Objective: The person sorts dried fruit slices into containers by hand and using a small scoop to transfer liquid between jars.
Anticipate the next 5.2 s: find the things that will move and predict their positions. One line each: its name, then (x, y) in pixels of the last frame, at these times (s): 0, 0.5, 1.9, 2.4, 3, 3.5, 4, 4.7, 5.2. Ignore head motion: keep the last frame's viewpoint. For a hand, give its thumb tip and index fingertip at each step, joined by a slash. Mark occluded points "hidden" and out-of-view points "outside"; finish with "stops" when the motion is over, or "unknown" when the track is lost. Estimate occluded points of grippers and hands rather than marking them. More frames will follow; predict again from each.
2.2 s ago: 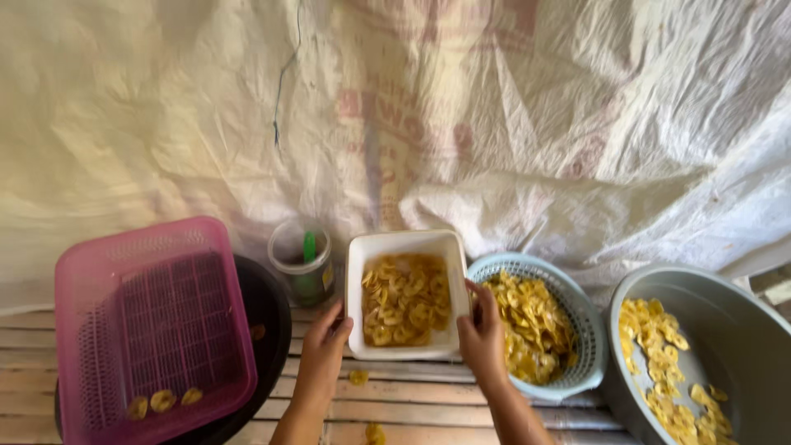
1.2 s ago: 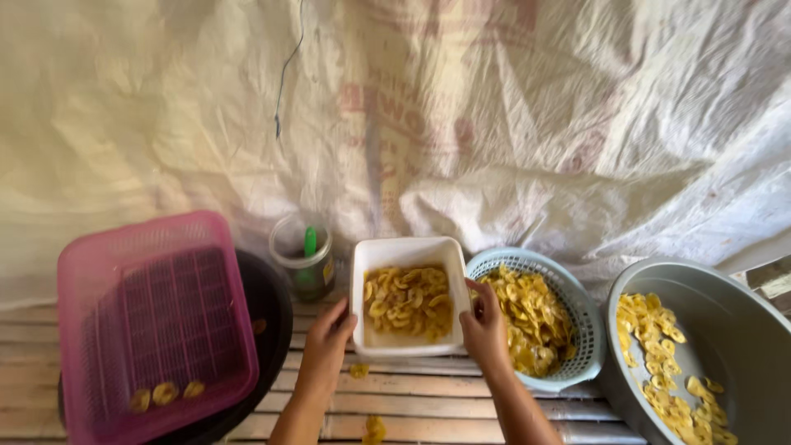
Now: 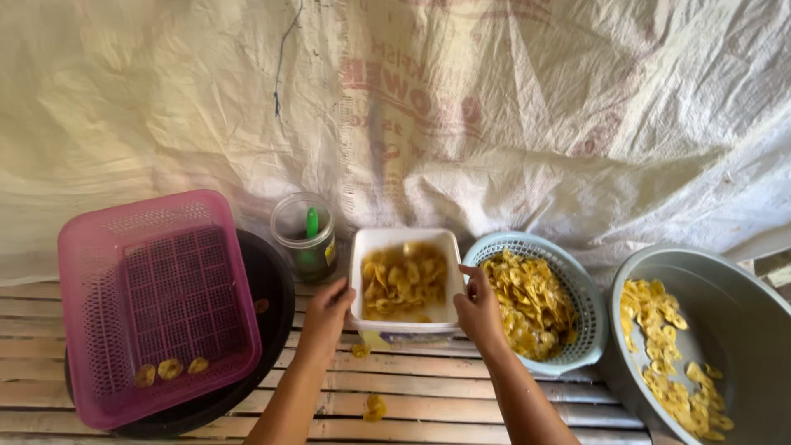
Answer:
white square plastic tub of banana slices: (405, 283) (407, 280) (405, 274) (406, 278) (407, 270) (407, 273) (408, 274) (406, 268) (403, 267)
right hand: (463, 304)/(465, 272) (465, 305)/(467, 273) (463, 294)/(466, 260) (462, 296)/(465, 261) (461, 297)/(465, 266) (463, 299)/(465, 268) (462, 300)/(465, 268) (461, 290)/(465, 255) (460, 292)/(465, 259)

